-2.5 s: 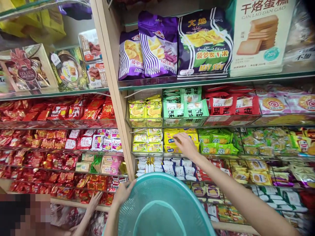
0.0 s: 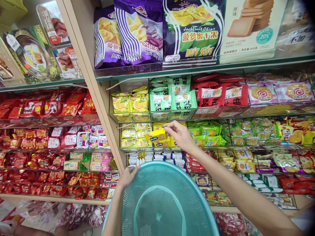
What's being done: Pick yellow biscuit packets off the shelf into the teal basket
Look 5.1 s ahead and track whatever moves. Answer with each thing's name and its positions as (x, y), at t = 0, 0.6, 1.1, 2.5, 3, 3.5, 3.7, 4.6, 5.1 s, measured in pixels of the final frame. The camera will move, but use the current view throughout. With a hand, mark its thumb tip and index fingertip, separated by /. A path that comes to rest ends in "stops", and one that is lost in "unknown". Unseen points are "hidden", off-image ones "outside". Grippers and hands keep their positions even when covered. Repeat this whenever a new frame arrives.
teal plastic basket: (159, 206) (161, 211) (163, 207) (164, 202) (164, 199) (166, 196) (165, 195) stops
yellow biscuit packet: (156, 136) (155, 197) (156, 202) (157, 197) stops
left hand: (140, 167)/(135, 176) (141, 167)/(138, 177) (145, 169)/(143, 177) (146, 168)/(142, 177) (148, 166)/(144, 175) (149, 164)/(144, 173) stops
right hand: (166, 128)/(167, 131) (156, 181)/(160, 183) (161, 187)/(165, 192) (166, 128)/(163, 126) unknown

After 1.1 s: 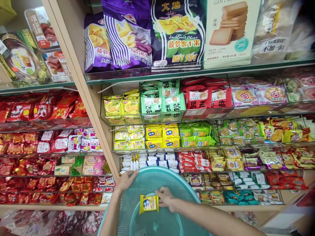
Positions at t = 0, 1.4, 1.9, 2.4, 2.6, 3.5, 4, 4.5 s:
teal plastic basket: (156, 208) (156, 203) (157, 200) (158, 198) stops
left hand: (138, 171)/(136, 179) (139, 170)/(136, 179) (141, 168)/(137, 178) (142, 166)/(137, 175) stops
right hand: (155, 189)/(159, 193) (158, 130)/(155, 128) unknown

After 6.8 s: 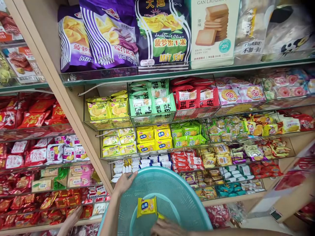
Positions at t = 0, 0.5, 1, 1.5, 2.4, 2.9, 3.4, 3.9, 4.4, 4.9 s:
teal plastic basket: (156, 208) (155, 208) (156, 206) (160, 209) (160, 214) (160, 214) (159, 217) (159, 216) (157, 210) (159, 208)
yellow biscuit packet: (147, 206) (147, 206) (147, 206) (151, 202) (148, 200) (148, 199) (149, 209) (150, 201) (149, 207) (150, 206)
yellow biscuit packet: (160, 218) (151, 222) (142, 226) (149, 225) (149, 208) (148, 208) (149, 218) (151, 229) stops
right hand: outside outside/(153, 235) (140, 231)/(141, 218) (150, 231)/(145, 212) (155, 215)/(147, 195) (151, 213)/(145, 192) (154, 230)/(145, 206) (154, 214)/(146, 195) (152, 220)/(145, 202) (144, 158)/(142, 154)

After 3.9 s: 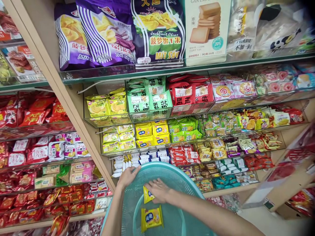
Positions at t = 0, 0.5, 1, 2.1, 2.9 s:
teal plastic basket: (157, 206) (156, 201) (158, 199) (156, 199) (157, 201)
right hand: (153, 204)/(145, 187) (152, 210)/(144, 195) (142, 153)/(141, 149) (146, 135)/(143, 131) (144, 133)/(142, 129)

